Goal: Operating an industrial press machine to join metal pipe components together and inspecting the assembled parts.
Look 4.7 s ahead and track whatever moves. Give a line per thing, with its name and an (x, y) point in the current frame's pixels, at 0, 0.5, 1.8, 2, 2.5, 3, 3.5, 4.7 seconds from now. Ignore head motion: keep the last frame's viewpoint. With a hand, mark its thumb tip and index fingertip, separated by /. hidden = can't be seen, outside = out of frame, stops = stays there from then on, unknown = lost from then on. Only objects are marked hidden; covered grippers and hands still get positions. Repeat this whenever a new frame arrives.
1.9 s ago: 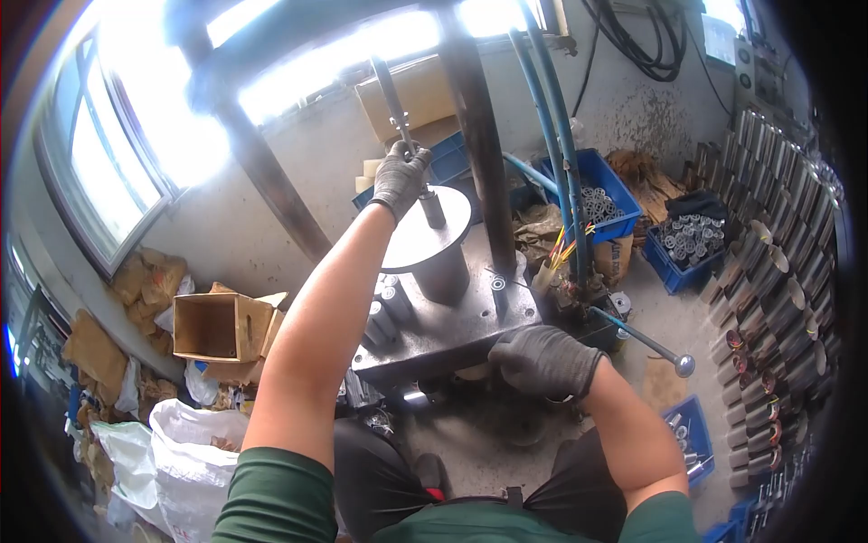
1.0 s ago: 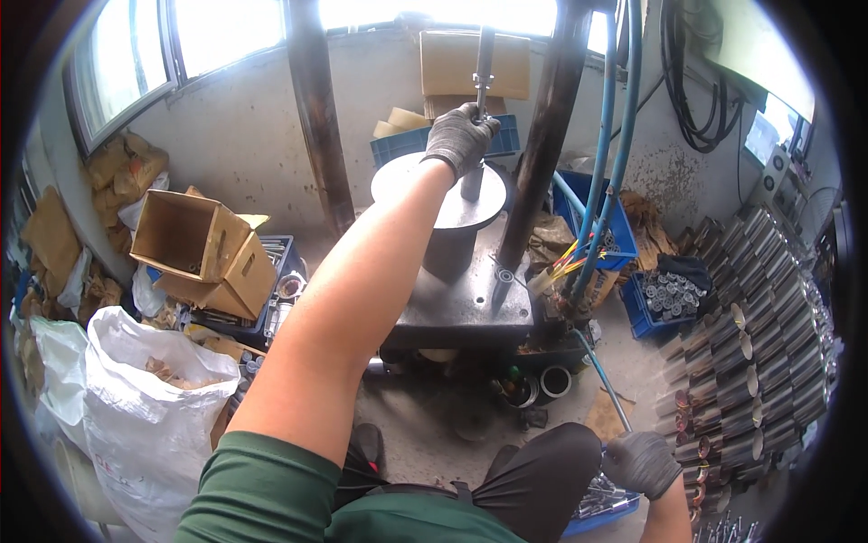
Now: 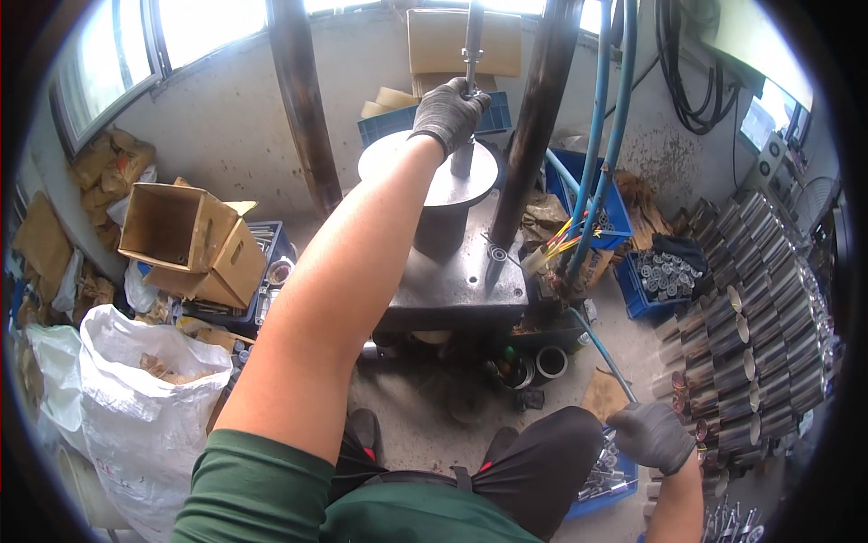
blue press lever with ball knob: (610, 364) (609, 355) (610, 350) (609, 354) (624, 329) (620, 277) (625, 274) (612, 341)
metal rotor shaft: (468, 105) (469, 107) (467, 101) (467, 102) (467, 101) (467, 104) (470, 102) (432, 318)
dark steel pressing tube: (475, 26) (475, 35) (471, 43) (472, 44) (470, 42) (468, 40) (478, 32) (408, 264)
left hand: (488, 99)/(473, 95) (488, 101)/(473, 98) (488, 104)/(476, 97) (487, 106)/(477, 98) (481, 95)/(472, 94) (485, 117)/(468, 95) (481, 113)/(470, 88) (430, 296)/(438, 310)
right hand: (619, 435)/(614, 424) (627, 416)/(616, 404) (628, 406)/(623, 393) (622, 416)/(617, 407) (665, 319)/(665, 303) (656, 191)/(657, 182) (655, 205)/(654, 181) (665, 353)/(672, 329)

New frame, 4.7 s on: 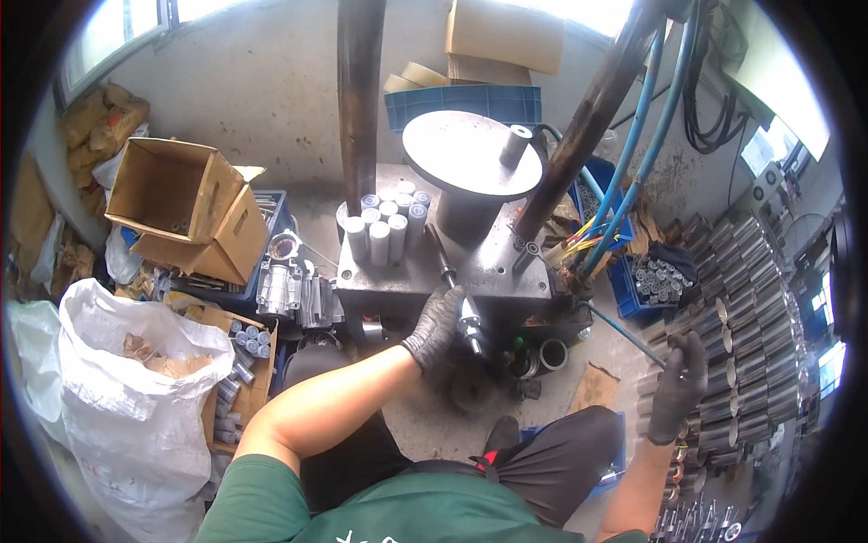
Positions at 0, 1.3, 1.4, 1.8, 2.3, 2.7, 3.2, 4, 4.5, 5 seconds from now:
metal rotor shaft: (462, 307) (610, 497) (583, 522) outside hidden hidden hidden hidden hidden hidden
metal rotor shaft: hidden (566, 483) (566, 483) (566, 483) (567, 481) (568, 479) (579, 473) (527, 356) (459, 308) (463, 309)
left hand: (463, 284)/(468, 298) (459, 390)/(455, 387) (444, 410)/(440, 388) (419, 398)/(415, 394) (433, 396)/(422, 387) (421, 399)/(408, 389) (435, 409)/(427, 394) (518, 391)/(519, 350) (445, 297)/(475, 310) (452, 309)/(474, 317)
right hand: (678, 354)/(687, 334) (617, 491)/(610, 489) (595, 514)/(589, 514) outside (534, 480)/(538, 473) (526, 460)/(529, 455) (542, 487)/(538, 490) (595, 284)/(525, 334) (542, 258)/(547, 237) (533, 256)/(535, 241)

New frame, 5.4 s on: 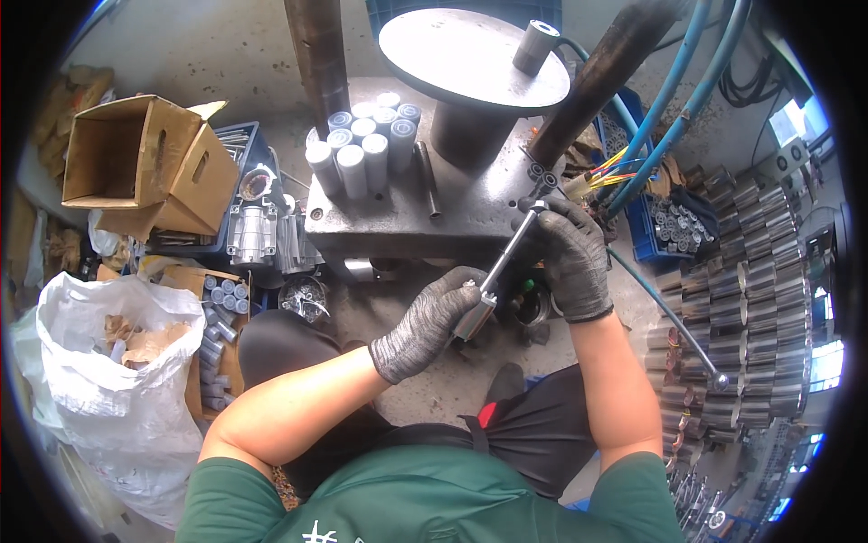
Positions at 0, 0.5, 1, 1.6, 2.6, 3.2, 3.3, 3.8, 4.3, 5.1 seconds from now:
metal rotor shaft: (487, 291) (484, 301) (480, 316) (466, 328) (472, 314) (451, 295) (452, 299) (458, 301) (463, 303) (444, 278)
dark steel pressing tube: (429, 179) (429, 179) (429, 179) (429, 179) (429, 179) (432, 182) (434, 184) (450, 194) (459, 179) (296, 173)
small ball bearing: (540, 206) (549, 232) (560, 262) (556, 286) (497, 250) (450, 240) (453, 243) (461, 240) (471, 241) (376, 225)
small ball bearing: (549, 179) (549, 179) (549, 179) (549, 179) (549, 179) (537, 175) (535, 175) (527, 173) (560, 183) (484, 295)
left hand: (479, 286)/(493, 285) (490, 299)/(487, 288) (493, 317)/(483, 299) (483, 330)/(474, 308) (482, 299)/(495, 286) (473, 273)/(479, 274) (475, 275)/(480, 276) (490, 287)/(487, 282) (503, 304)/(494, 281) (461, 288)/(430, 220)
right hand: (548, 215)/(535, 200) (555, 236)/(544, 223) (563, 282)/(559, 254) (555, 303)/(552, 275) (531, 231)/(525, 211) (447, 214)/(429, 200) (454, 218)/(438, 204) (540, 178)/(535, 160) (558, 188)/(566, 187) (495, 291)/(483, 267)

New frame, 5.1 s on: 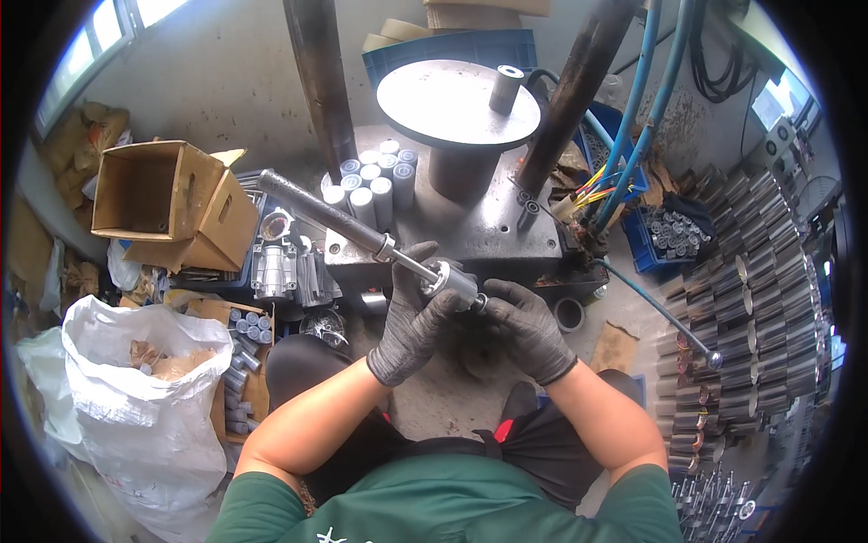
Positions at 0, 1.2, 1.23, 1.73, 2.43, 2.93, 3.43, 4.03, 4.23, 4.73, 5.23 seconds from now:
blue press lever with ball knob: (660, 307) (660, 307) (660, 307) (660, 307) (643, 319) (638, 330) (641, 326) (643, 319) (641, 320) (643, 318) (653, 308)
metal rotor shaft: (437, 278) (488, 12) (489, 14) (496, 25) (507, 27) stops
dark steel pressing tube: (319, 210) outside outside outside outside outside outside outside outside stops
small ball bearing: (385, 248) outside outside outside outside stops
small ball bearing: (479, 303) (495, 60) (496, 62) hidden hidden hidden hidden hidden hidden hidden hidden
left hand: (458, 296)/(430, 245) (508, 24)/(495, 8) (509, 27)/(496, 12) (507, 24)/(499, 24) (528, 26)/(502, 16) (531, 26)/(504, 16) (535, 23)/(504, 16) (533, 24)/(505, 19) (533, 24)/(504, 17) (530, 23)/(504, 21) (523, 20)/(504, 20)
right hand: (491, 302)/(481, 285) (490, 337)/(484, 324) (490, 337)/(484, 324) (554, 349)/(551, 316) (648, 387)/(655, 383) (639, 397)/(646, 400) (643, 397)/(645, 391) (652, 388)/(650, 375) (647, 396)/(647, 385) (660, 382)/(654, 370) (682, 342)/(682, 324)

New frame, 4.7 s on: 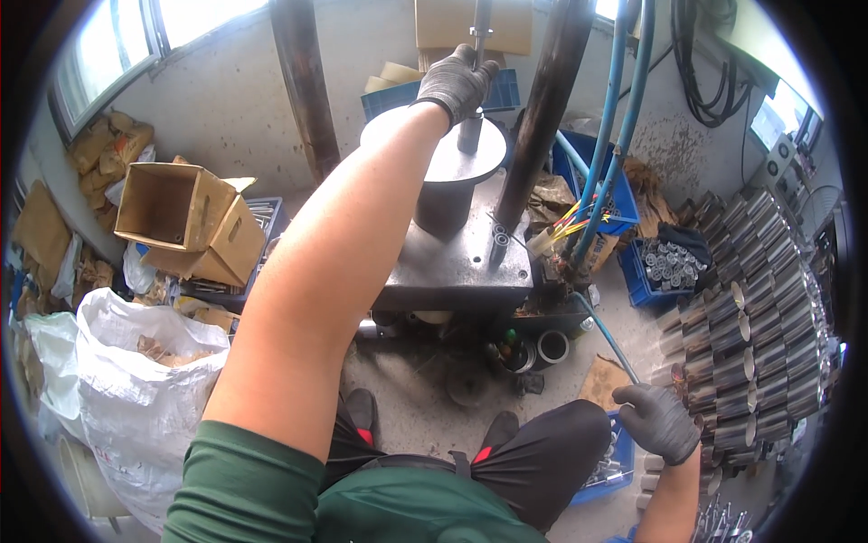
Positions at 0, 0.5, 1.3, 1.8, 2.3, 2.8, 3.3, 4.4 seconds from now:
blue press lever with ball knob: (613, 345) (621, 335) (613, 340) (613, 349) (611, 343) (612, 347) (612, 335) (625, 262)
metal rotor shaft: (476, 72) (477, 68) (478, 73) (479, 75) (478, 75) (479, 72) (478, 90) (472, 68)
left hand: (492, 66)/(473, 66) (486, 63)/(474, 64) (496, 66)/(476, 67) (491, 68)/(475, 69) (495, 67)/(476, 68) (493, 66)/(473, 67) (495, 61)/(478, 56) (475, 7)/(469, 5)
right hand: (626, 409)/(622, 396) (648, 367)/(648, 349) (631, 398)/(626, 380) (624, 413)/(621, 405) (628, 409)/(623, 397) (629, 410)/(624, 399) (642, 386)/(636, 370) (651, 171)/(666, 180)

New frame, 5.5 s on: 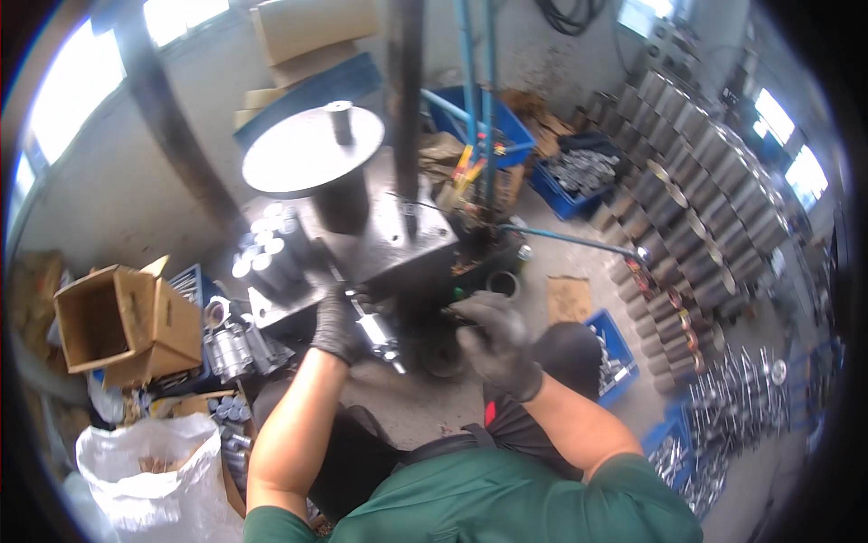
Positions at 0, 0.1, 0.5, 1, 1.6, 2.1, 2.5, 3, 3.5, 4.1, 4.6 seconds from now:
metal rotor shaft: (370, 326) (364, 329) (394, 379) (551, 358) (661, 464) hidden hidden hidden hidden hidden hidden
metal rotor shaft: hidden hidden hidden hidden (571, 347) (571, 347) (571, 347) (597, 372) (577, 297) (389, 321) (381, 323)
small ball bearing: (349, 293) (346, 293) (372, 339) (544, 308) hidden hidden hidden hidden hidden hidden hidden
left hand: (349, 281)/(355, 288) (340, 276)/(350, 288) (357, 310)/(382, 322) (381, 324)/(380, 319) (398, 386)/(405, 378) (400, 386)/(404, 380) (402, 388)/(400, 380) (415, 391)/(413, 381) (441, 370)/(442, 355) (405, 317)/(399, 306) (395, 320)/(395, 312)
right hand: (468, 330)/(466, 310) (448, 333)/(444, 315) (390, 342)/(374, 357) (567, 350)/(541, 338) (661, 454)/(661, 459) (623, 409)/(626, 405) (555, 366)/(545, 371) (584, 349)/(579, 354) (563, 300)/(573, 296) (420, 214)/(420, 202) (417, 219)/(415, 211)

